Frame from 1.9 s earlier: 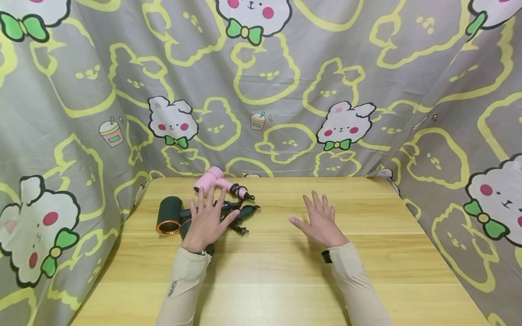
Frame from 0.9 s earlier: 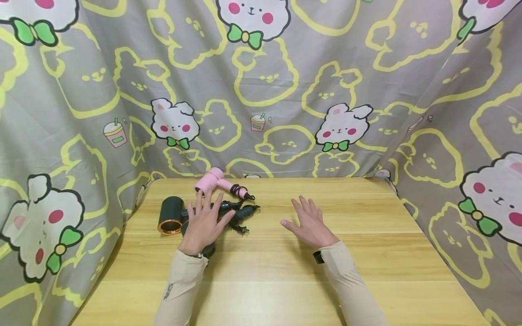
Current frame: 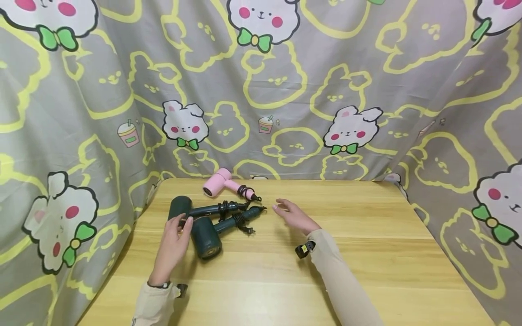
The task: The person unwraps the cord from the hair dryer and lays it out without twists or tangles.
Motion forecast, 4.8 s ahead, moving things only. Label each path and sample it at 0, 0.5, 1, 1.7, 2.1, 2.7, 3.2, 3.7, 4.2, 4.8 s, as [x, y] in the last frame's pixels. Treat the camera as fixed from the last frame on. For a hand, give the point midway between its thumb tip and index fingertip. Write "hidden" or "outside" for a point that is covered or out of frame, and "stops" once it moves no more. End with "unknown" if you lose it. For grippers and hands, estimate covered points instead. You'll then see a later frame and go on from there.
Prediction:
dark green hair dryer with black cord: [219, 227] [219, 227] [219, 227] [222, 228] [227, 223] [234, 218] [243, 210] [252, 199] [253, 189] [251, 181]
left hand: [186, 217] [184, 229] [189, 228] [197, 227] [201, 223] [208, 217] [217, 209] [228, 197] [230, 191] [231, 191]
right hand: [275, 203] [274, 203] [270, 203] [272, 206] [274, 208] [282, 205] [289, 202] [296, 199] [297, 197] [300, 196]

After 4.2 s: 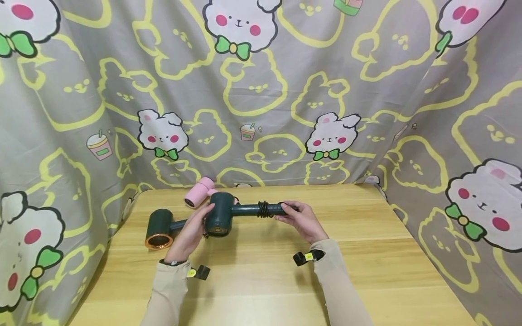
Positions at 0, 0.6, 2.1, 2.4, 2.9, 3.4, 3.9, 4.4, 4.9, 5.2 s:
dark green hair dryer with black cord: [234, 210] [236, 209] [232, 217] [231, 219] [231, 219] [234, 222] [236, 224] stops
left hand: [213, 203] [214, 203] [228, 225] [227, 227] [226, 228] [228, 230] [231, 232] stops
right hand: [282, 205] [285, 203] [280, 210] [280, 213] [286, 205] [282, 216] [280, 220] [284, 216] [284, 210] [285, 210]

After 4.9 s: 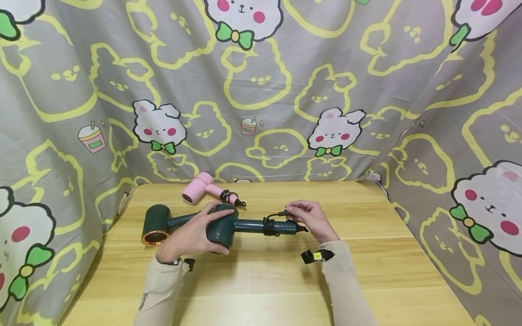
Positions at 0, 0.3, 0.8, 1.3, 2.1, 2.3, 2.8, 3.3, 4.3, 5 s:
dark green hair dryer with black cord: [237, 225] [236, 225] [234, 224] [233, 223] [229, 220] stops
left hand: [232, 233] [231, 233] [229, 231] [227, 230] [222, 227] stops
right hand: [286, 209] [287, 208] [282, 214] [277, 222] [269, 238] [268, 242] [268, 244] [270, 244] [275, 235] [284, 224]

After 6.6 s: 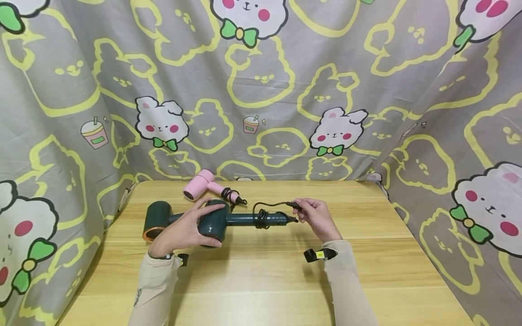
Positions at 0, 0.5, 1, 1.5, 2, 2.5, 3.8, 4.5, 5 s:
right hand: [295, 203] [294, 201] [294, 201] [292, 204] [291, 210] [290, 218] [287, 244] [284, 246] [282, 244]

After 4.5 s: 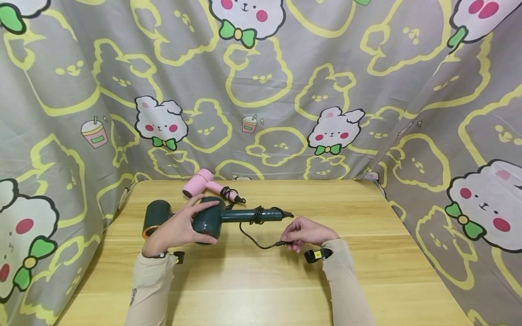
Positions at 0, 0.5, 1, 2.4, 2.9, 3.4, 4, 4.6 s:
right hand: [282, 243] [281, 242] [282, 231] [293, 207] [295, 202] [295, 198] stops

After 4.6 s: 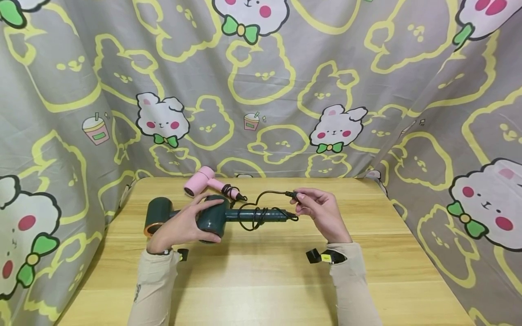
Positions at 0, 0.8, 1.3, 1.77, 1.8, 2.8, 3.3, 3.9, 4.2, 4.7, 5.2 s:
right hand: [296, 195] [290, 205] [286, 219] [285, 227] [286, 228] [295, 235] [292, 232] [292, 223] [293, 218] [296, 213] [298, 207]

